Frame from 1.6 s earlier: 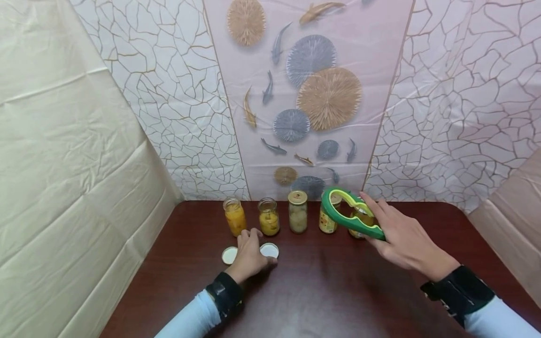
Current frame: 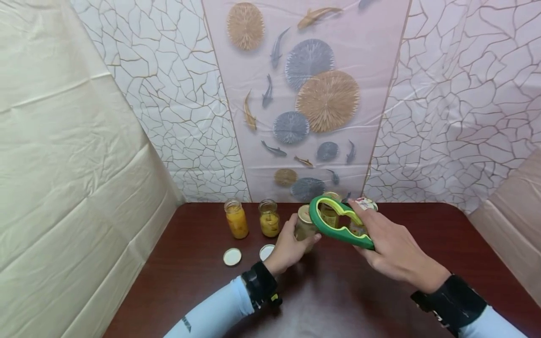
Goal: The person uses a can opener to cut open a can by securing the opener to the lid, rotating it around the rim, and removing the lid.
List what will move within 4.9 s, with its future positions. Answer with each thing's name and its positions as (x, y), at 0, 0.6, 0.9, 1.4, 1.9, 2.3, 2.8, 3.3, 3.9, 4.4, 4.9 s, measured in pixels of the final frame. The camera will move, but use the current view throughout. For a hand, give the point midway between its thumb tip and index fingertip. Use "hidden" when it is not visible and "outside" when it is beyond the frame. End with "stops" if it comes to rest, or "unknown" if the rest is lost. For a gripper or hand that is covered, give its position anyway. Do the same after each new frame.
green jar opener: (341, 223) (325, 230) (322, 231) (318, 235) (318, 237) (320, 245) (328, 237) (350, 229) (353, 236) (351, 235) (346, 237)
glass jar of pale fruit: (305, 230) (315, 250) (316, 252) (316, 255) (316, 257) (322, 270) (319, 262) (300, 251) (296, 228) (299, 221) (299, 219)
gold lid with white underside: (307, 213) (326, 229) (329, 232) (328, 236) (328, 238) (330, 245) (338, 238) (359, 231) (363, 239) (360, 237) (355, 238)
left hand: (320, 223) (332, 239) (336, 241) (336, 245) (336, 249) (338, 258) (331, 255) (311, 244) (307, 221) (310, 214) (309, 213)
right hand: (356, 223) (348, 225) (345, 228) (341, 233) (343, 237) (344, 241) (353, 235) (373, 230) (376, 238) (374, 237) (369, 237)

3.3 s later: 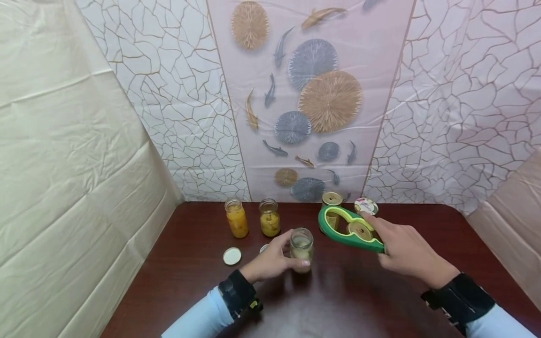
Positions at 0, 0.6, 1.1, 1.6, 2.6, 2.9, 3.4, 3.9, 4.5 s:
green jar opener: (351, 229) (354, 236) (352, 235) (347, 236) (343, 240) (338, 243) (324, 253) (324, 253) (364, 226)
glass jar of pale fruit: (301, 251) (297, 228) (300, 221) stops
gold lid with white underside: (360, 231) (364, 238) (362, 237) (357, 238) (353, 242) (347, 244) (335, 252) (333, 254) (297, 260)
left hand: (312, 244) (308, 221) (311, 214) (310, 212) (309, 250) (320, 251) (339, 253) (338, 253) (306, 256)
right hand: (374, 230) (377, 238) (375, 237) (370, 237) (365, 240) (360, 242) (349, 244) (348, 246) (385, 228)

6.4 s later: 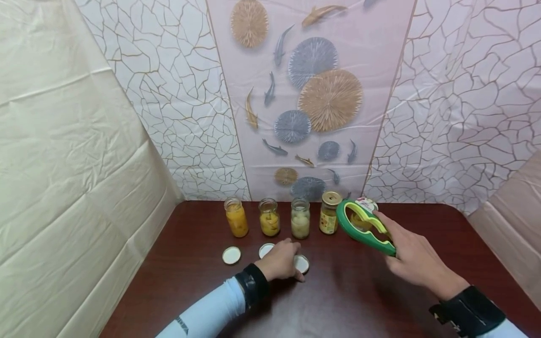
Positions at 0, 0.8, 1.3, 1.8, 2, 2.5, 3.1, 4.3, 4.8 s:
green jar opener: (366, 227) (364, 232) (368, 226) (372, 222) (371, 222) (370, 222) (375, 220) (366, 226) (343, 228)
glass jar with yellow label: (329, 216) (329, 216) (329, 216) (329, 216) (329, 216) (329, 216) (330, 215) (330, 240) (330, 246)
gold lid with white underside: (331, 197) (331, 197) (331, 197) (331, 197) (331, 197) (331, 197) (332, 198) (334, 222) (339, 226)
left hand: (308, 266) (306, 258) (305, 253) (301, 258) (305, 258) (326, 237) (335, 214) (340, 237) (341, 239)
right hand: (384, 231) (382, 234) (384, 228) (385, 224) (383, 224) (383, 224) (385, 222) (379, 226) (365, 226)

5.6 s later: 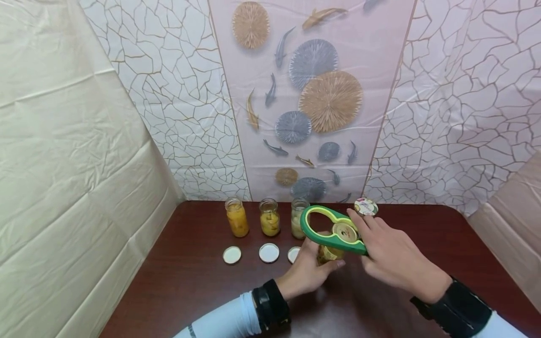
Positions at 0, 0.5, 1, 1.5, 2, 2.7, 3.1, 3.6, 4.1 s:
green jar opener: (333, 231) (332, 232) (337, 237) (344, 233) (358, 226) (357, 231) (356, 235) (352, 237) (352, 236)
glass jar with yellow label: (332, 251) (331, 253) (336, 263) (329, 260) (315, 253) (331, 242) (333, 223) (332, 218) (331, 217)
gold lid with white underside: (345, 232) (343, 234) (347, 238) (354, 234) (367, 228) (367, 233) (366, 239) (361, 240) (361, 238)
left hand: (344, 243) (343, 247) (345, 256) (336, 255) (324, 253) (339, 239) (339, 226) (340, 218) (346, 231)
right hand: (360, 229) (360, 233) (363, 236) (369, 232) (380, 228) (380, 232) (379, 236) (376, 237) (374, 235)

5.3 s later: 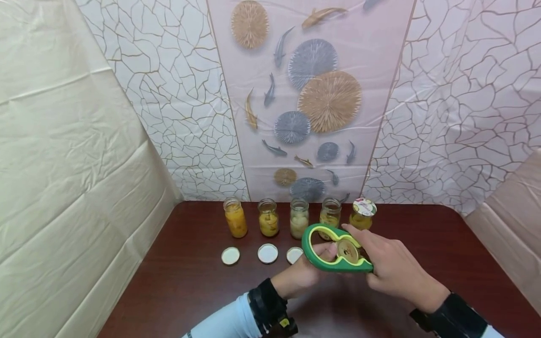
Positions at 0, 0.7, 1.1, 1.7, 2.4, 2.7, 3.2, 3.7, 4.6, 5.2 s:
green jar opener: (336, 250) (338, 248) (347, 237) (382, 212) (380, 215) (378, 218) (376, 220) (378, 219) (389, 215) (390, 219)
gold lid with white underside: (347, 251) (349, 249) (357, 234) (308, 254) (324, 267) (329, 266) (329, 259) (329, 259) (325, 256) (325, 256)
left hand: (349, 248) (353, 245) (351, 241) (317, 253) (336, 266) (338, 266) (339, 261) (339, 256) (341, 259) (363, 222)
right hand: (362, 244) (362, 242) (367, 232) (398, 216) (396, 217) (394, 219) (391, 222) (394, 221) (399, 217) (401, 220)

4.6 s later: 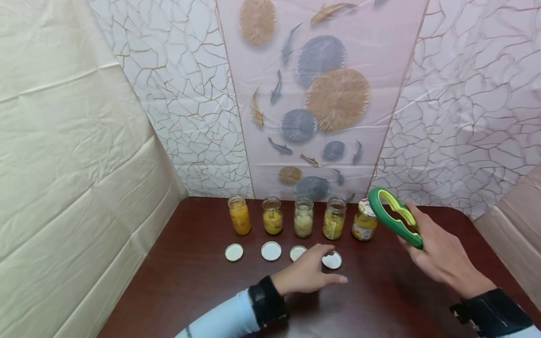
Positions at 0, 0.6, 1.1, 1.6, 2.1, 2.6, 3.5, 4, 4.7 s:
green jar opener: (396, 217) (396, 220) (398, 221) (395, 217) (370, 228) (358, 236) (354, 237) (350, 239) (347, 247)
jar with white patterned lid: (365, 221) (366, 217) (368, 214) (369, 234) (354, 246) (356, 245) (357, 250) (355, 251) (353, 257)
left hand: (345, 259) (368, 223) (375, 216) (377, 237) (362, 247) (367, 249) (366, 251) (366, 250) (365, 262)
right hand: (406, 219) (408, 222) (410, 222) (405, 220) (385, 229) (381, 236) (378, 240) (376, 241) (374, 248)

